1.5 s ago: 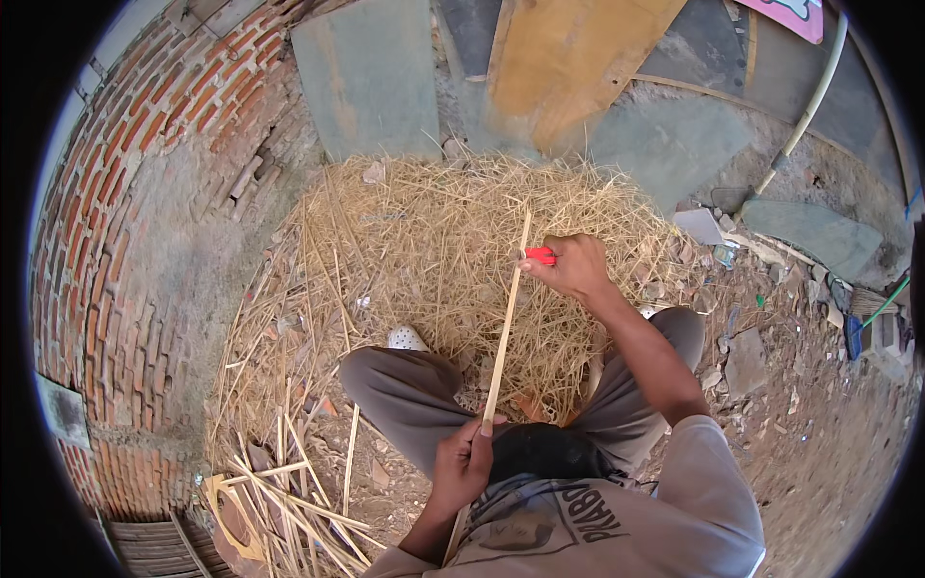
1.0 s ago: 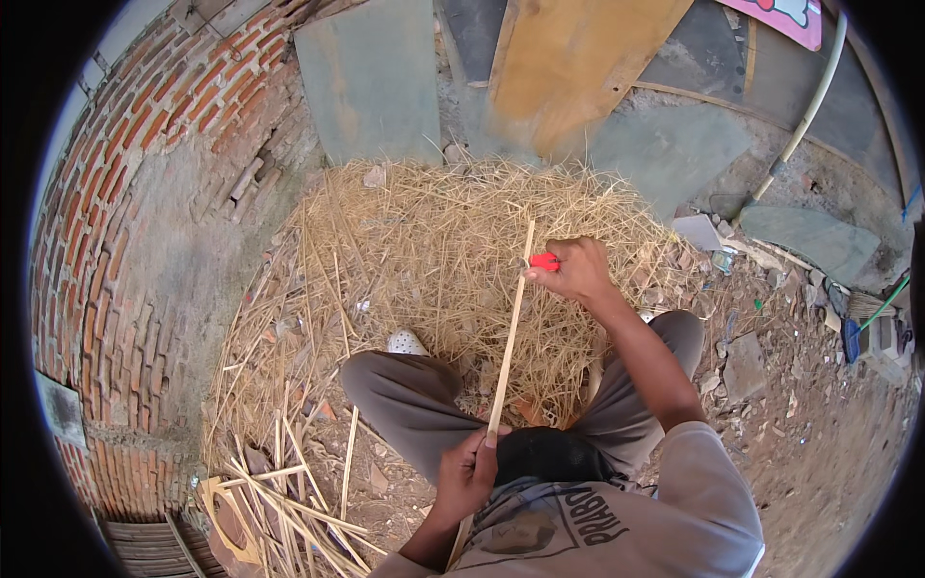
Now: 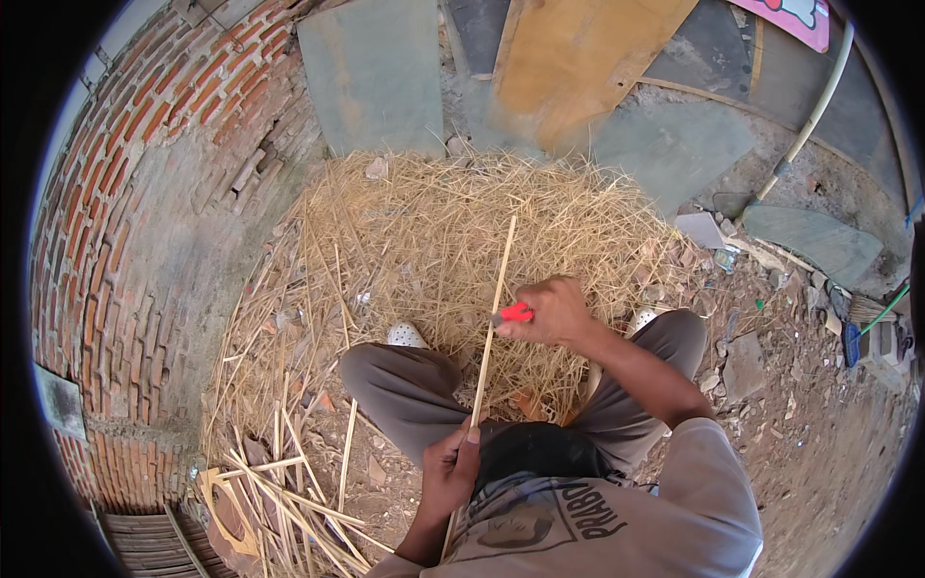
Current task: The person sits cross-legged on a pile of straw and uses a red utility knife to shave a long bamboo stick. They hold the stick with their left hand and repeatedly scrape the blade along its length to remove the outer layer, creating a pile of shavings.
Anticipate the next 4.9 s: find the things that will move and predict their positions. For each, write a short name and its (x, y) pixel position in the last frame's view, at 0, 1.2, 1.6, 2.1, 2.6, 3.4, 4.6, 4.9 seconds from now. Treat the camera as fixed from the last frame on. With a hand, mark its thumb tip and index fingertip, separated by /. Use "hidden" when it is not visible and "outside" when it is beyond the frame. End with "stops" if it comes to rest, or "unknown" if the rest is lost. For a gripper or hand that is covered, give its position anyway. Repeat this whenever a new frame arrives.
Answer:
long bamboo strip: (480, 390) (517, 365) (486, 359) (467, 346) (496, 361) (473, 346) (484, 349) (468, 351)
red utility knife: (517, 314) (563, 241) (550, 234) (492, 338) (542, 234) (492, 347) (516, 270) (503, 321)
left hand: (476, 432)/(484, 414) (485, 415)/(514, 410) (472, 412)/(490, 401) (474, 383)/(472, 356) (489, 418)/(490, 400) (477, 394)/(478, 377) (478, 397)/(493, 388) (466, 399)/(477, 384)
right hand: (496, 331)/(531, 310) (538, 225)/(546, 252) (530, 228)/(536, 246) (477, 365)/(516, 330) (518, 240)/(552, 250) (475, 359)/(513, 336) (496, 282)/(535, 278) (482, 341)/(518, 322)

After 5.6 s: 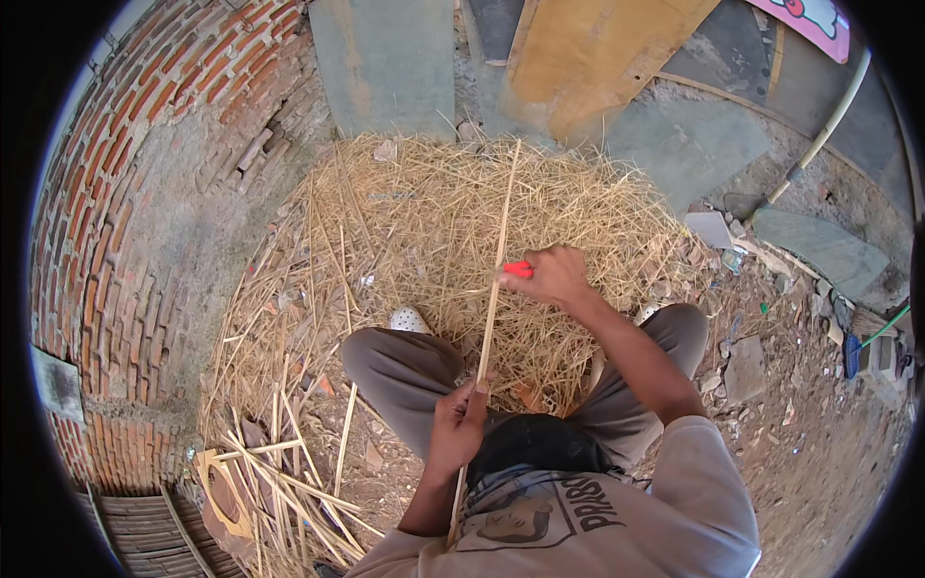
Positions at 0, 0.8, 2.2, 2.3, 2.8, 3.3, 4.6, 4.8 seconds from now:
red utility knife: (519, 270) (528, 268) (498, 339) (504, 316) (497, 334) (528, 258) (502, 340) (521, 284)
left hand: (483, 387)/(496, 377) (488, 398)/(488, 387) (479, 376)/(484, 359) (482, 377)/(484, 359) (479, 382)/(486, 366) (494, 392)/(502, 375) (480, 382)/(478, 364) (483, 388)/(481, 371)
right hand: (496, 286)/(536, 279) (504, 282)/(542, 279) (478, 355)/(514, 331) (482, 342)/(517, 321) (481, 344)/(516, 320) (508, 270)/(546, 264) (482, 354)/(520, 328) (497, 302)/(534, 289)

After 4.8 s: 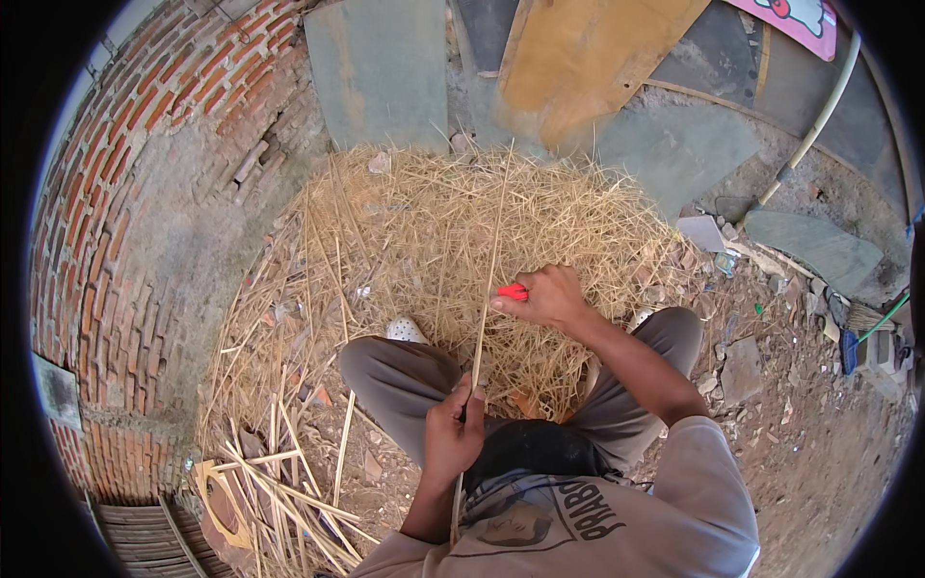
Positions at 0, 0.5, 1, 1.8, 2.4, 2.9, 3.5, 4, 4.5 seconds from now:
red utility knife: (515, 292) (528, 266) (503, 337) (521, 276) (503, 341) (503, 326) (516, 324) (523, 275) (517, 320)
left hand: (479, 393)/(477, 377) (482, 397)/(484, 379) (467, 384)/(485, 370) (478, 381)/(495, 372) (461, 386)/(485, 401) (469, 386)/(487, 402) (470, 391)/(488, 406) (483, 397)/(493, 412) (469, 389)/(489, 408)
right hand: (492, 310)/(528, 297) (505, 275)/(542, 270) (484, 360)/(517, 333) (498, 290)/(537, 278) (483, 362)/(519, 337) (485, 353)/(520, 324) (493, 346)/(532, 324) (499, 290)/(541, 279) (494, 343)/(527, 319)

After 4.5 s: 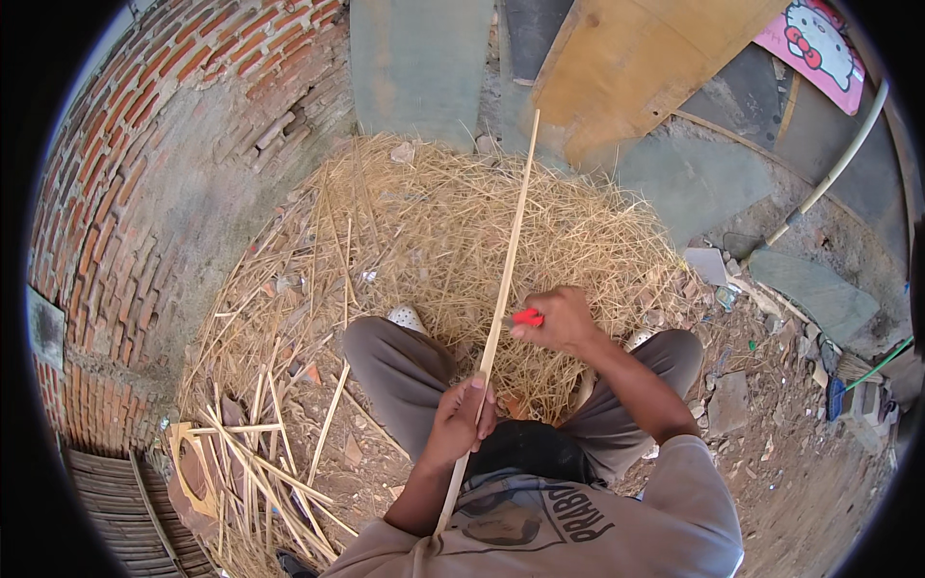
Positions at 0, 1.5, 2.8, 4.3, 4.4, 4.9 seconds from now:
red utility knife: (529, 318) (525, 318) (522, 303) (538, 269) (526, 289) (510, 340)
right hand: (505, 336)/(537, 319) (503, 343)/(542, 315) (500, 320)/(536, 299) (516, 278)/(548, 279) (505, 301)/(536, 298) (493, 350)/(524, 330)

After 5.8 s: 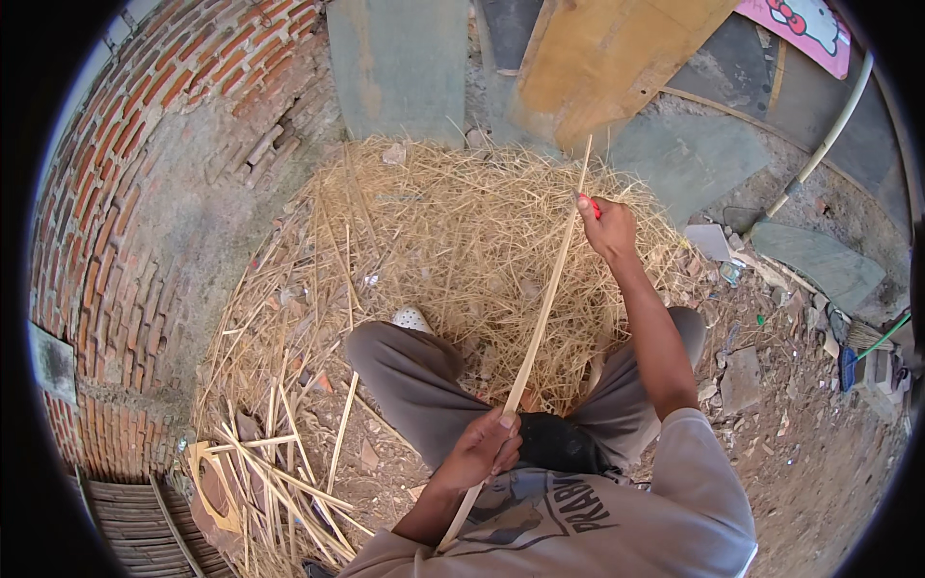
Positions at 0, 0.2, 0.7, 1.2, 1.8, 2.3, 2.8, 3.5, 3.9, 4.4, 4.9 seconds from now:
long bamboo strip: (533, 347) (491, 332) (495, 324) (502, 337) (490, 331) (491, 325) (491, 332) (487, 328) (504, 336) (491, 332) (488, 323)
red utility knife: (593, 208) (534, 305) (531, 281) (539, 266) (520, 325) (524, 293) (523, 311) (513, 336) (540, 269) (520, 326) (518, 297)
left hand: (503, 411)/(509, 432) (484, 396)/(492, 415) (493, 387)/(495, 404) (494, 398)/(496, 416) (490, 395)/(498, 404) (492, 388)/(497, 404) (485, 391)/(498, 406) (478, 385)/(491, 403) (493, 396)/(505, 413) (489, 399)/(497, 408) (490, 393)/(492, 401)
right hand: (565, 211)/(582, 230) (512, 313)/(543, 300) (508, 299)/(544, 283) (515, 280)/(550, 276) (500, 343)/(534, 320) (506, 301)/(543, 287) (503, 324)/(534, 309) (496, 345)/(528, 321) (520, 276)/(553, 268) (501, 344)/(536, 318) (501, 315)/(538, 293)

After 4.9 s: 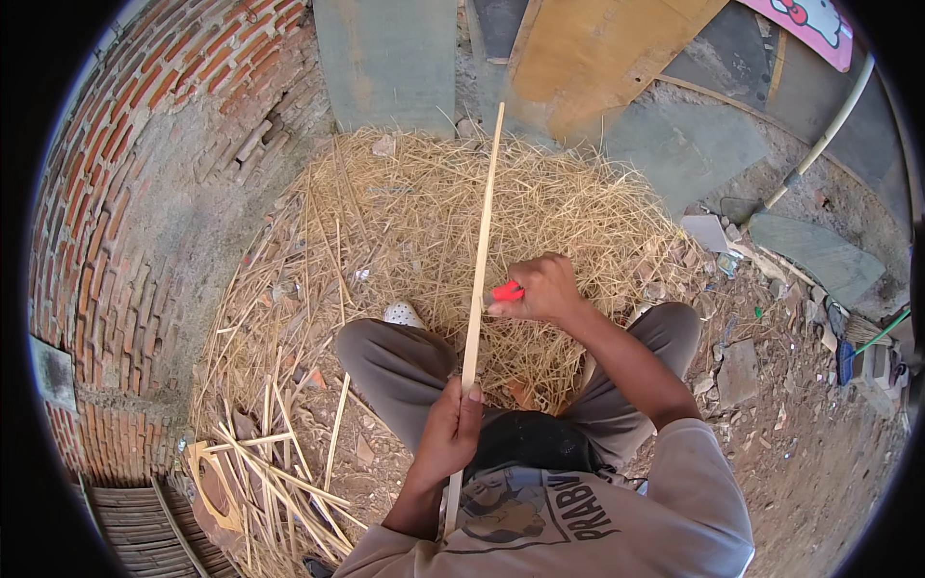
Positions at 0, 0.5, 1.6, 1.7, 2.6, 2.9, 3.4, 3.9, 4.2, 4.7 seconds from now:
long bamboo strip: (476, 321) (507, 340) (497, 345) (505, 348) (482, 330) (467, 332) (475, 338) (476, 333) (473, 340) (481, 337)
red utility knife: (507, 292) (558, 210) (548, 217) (567, 200) (523, 250) (500, 316) (512, 272) (510, 269) (503, 290) (515, 263)
left hand: (477, 393)/(480, 401) (491, 412)/(495, 419) (484, 413)/(487, 419) (488, 426)/(491, 432) (476, 397)/(479, 370) (466, 388)/(466, 363) (472, 398)/(472, 381) (473, 391)/(470, 371) (468, 403)/(474, 387) (479, 398)/(481, 376)
right hand: (489, 311)/(528, 288) (527, 223)/(557, 236) (525, 219)/(552, 234) (537, 208)/(559, 225) (497, 266)/(537, 259) (483, 322)/(521, 305) (496, 278)/(533, 280) (494, 279)/(528, 273) (489, 296)/(525, 290) (502, 268)/(537, 265)

